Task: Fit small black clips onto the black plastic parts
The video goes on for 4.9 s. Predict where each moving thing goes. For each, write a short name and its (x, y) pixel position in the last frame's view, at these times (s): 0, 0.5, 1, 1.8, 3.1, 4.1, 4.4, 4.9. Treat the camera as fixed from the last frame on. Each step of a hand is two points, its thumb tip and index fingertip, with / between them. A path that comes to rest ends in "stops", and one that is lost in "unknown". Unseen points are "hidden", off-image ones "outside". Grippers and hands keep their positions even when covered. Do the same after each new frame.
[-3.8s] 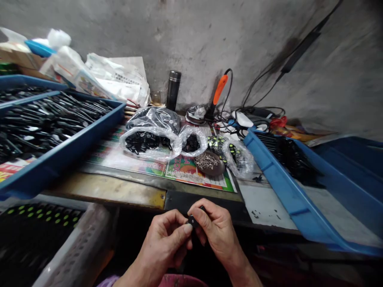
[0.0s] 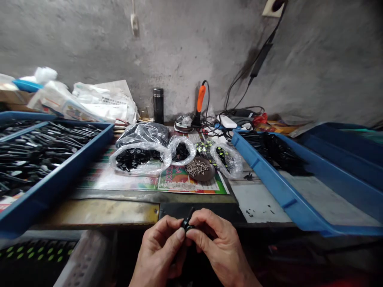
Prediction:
black plastic part with pointed stem: (186, 225) (184, 225) (184, 227) (183, 220) (174, 218) (170, 217) stops
left hand: (187, 228)/(183, 230) (184, 229)/(182, 233) (187, 233)/(179, 244) (185, 227)/(181, 228) (174, 224)/(177, 227) (170, 220)/(174, 225) stops
right hand: (188, 230)/(190, 232) (183, 229)/(192, 224) (184, 235)/(191, 213) (182, 225)/(193, 212) (179, 223)/(179, 216) (178, 205)/(182, 187) (175, 207)/(180, 186) (174, 212)/(181, 192)

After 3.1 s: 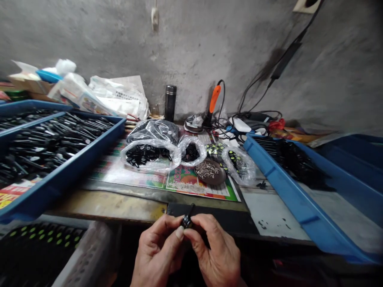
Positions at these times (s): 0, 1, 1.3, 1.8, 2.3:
left hand: (187, 229)/(187, 231) (182, 224)/(184, 228) (181, 222)/(183, 226) (183, 223)/(183, 226) (184, 224)/(183, 227)
right hand: (193, 230)/(192, 221) (190, 209)/(194, 189) (187, 210)/(192, 189) (186, 216)/(193, 195) (183, 220)/(186, 224)

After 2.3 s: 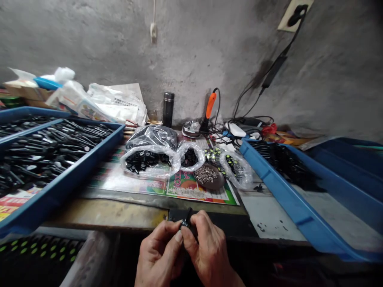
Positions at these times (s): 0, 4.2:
left hand: (187, 230)/(185, 233) (8, 182)/(4, 181)

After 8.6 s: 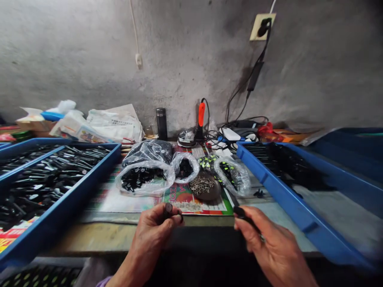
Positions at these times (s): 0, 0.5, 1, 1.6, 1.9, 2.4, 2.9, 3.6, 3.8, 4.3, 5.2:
black plastic leg with round head: (168, 210) (167, 231) (167, 239) (168, 239) (170, 240) (169, 239) (168, 239) (167, 241) (168, 239) (171, 241) (183, 254)
second black plastic leg with round head: (242, 215) (188, 243) (185, 251) (184, 257) (185, 257) (184, 258) (182, 260) (182, 260) (183, 258) (188, 247) (187, 252)
left hand: (184, 214)/(179, 216) (186, 235)/(180, 238) (184, 245)/(180, 248) (181, 246)/(179, 247) (181, 246)/(180, 248) (181, 245)/(180, 249) (181, 245)/(180, 247) (180, 243)/(179, 246) (182, 244)/(180, 245) (175, 248)/(173, 256) (188, 257)/(191, 265)
right hand: (238, 218)/(233, 214) (185, 257)/(187, 260) (181, 264)/(183, 272) (177, 265)/(179, 274) (177, 266)/(179, 275) (178, 265)/(185, 279) (178, 265)/(185, 281) (177, 265)/(183, 281) (178, 266)/(182, 280) (182, 257)/(180, 247) (183, 267)/(178, 251)

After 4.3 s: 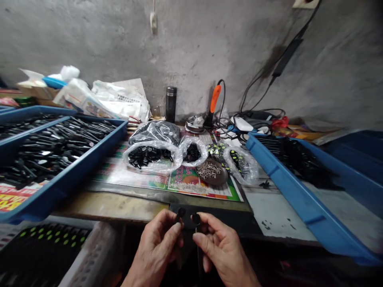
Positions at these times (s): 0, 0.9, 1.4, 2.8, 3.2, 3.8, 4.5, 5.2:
black plastic leg with round head: (180, 216) (192, 229) (193, 236) hidden (157, 206) (183, 227) (195, 242) (195, 245)
small black clip with stem: hidden hidden hidden hidden (167, 170) (205, 209) (200, 237) (200, 239)
left hand: (186, 223)/(181, 230) (198, 232)/(199, 239) (198, 236)/(194, 248) unknown
right hand: (191, 231)/(187, 222) (192, 240)/(186, 226) (192, 223)/(197, 236) (145, 165)/(147, 166) (172, 171)/(171, 173) (201, 210)/(200, 208) (204, 227)/(202, 231) (201, 227)/(199, 235)

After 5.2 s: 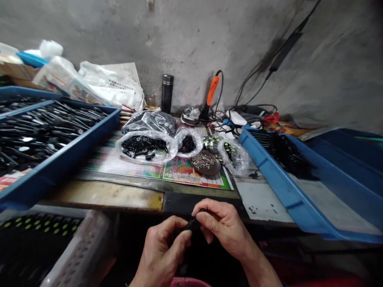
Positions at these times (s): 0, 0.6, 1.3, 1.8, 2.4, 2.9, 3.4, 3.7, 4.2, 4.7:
black plastic leg with round head: (189, 228) (188, 227) (182, 209) (181, 206) (181, 203) (182, 206) (180, 208) (179, 207) (180, 206) (181, 209)
small black clip with stem: (193, 222) (191, 224) (187, 203) (186, 200) (184, 198) (186, 199) (184, 202) (182, 200) (183, 200) (185, 203)
tiny metal screw: hidden hidden hidden hidden (211, 173) (189, 207) (184, 211) (181, 208) (182, 208) hidden
left hand: (195, 230)/(192, 238) (196, 228)/(186, 240) (191, 209)/(181, 218) unknown
right hand: (195, 212)/(192, 219) (189, 211)/(190, 222) (216, 176)/(211, 176) (207, 173)/(207, 169) (213, 174)/(211, 176) (192, 208)/(193, 216) (192, 210)/(188, 218) (189, 209)/(185, 216) (186, 208)/(184, 215) (181, 205)/(180, 213)

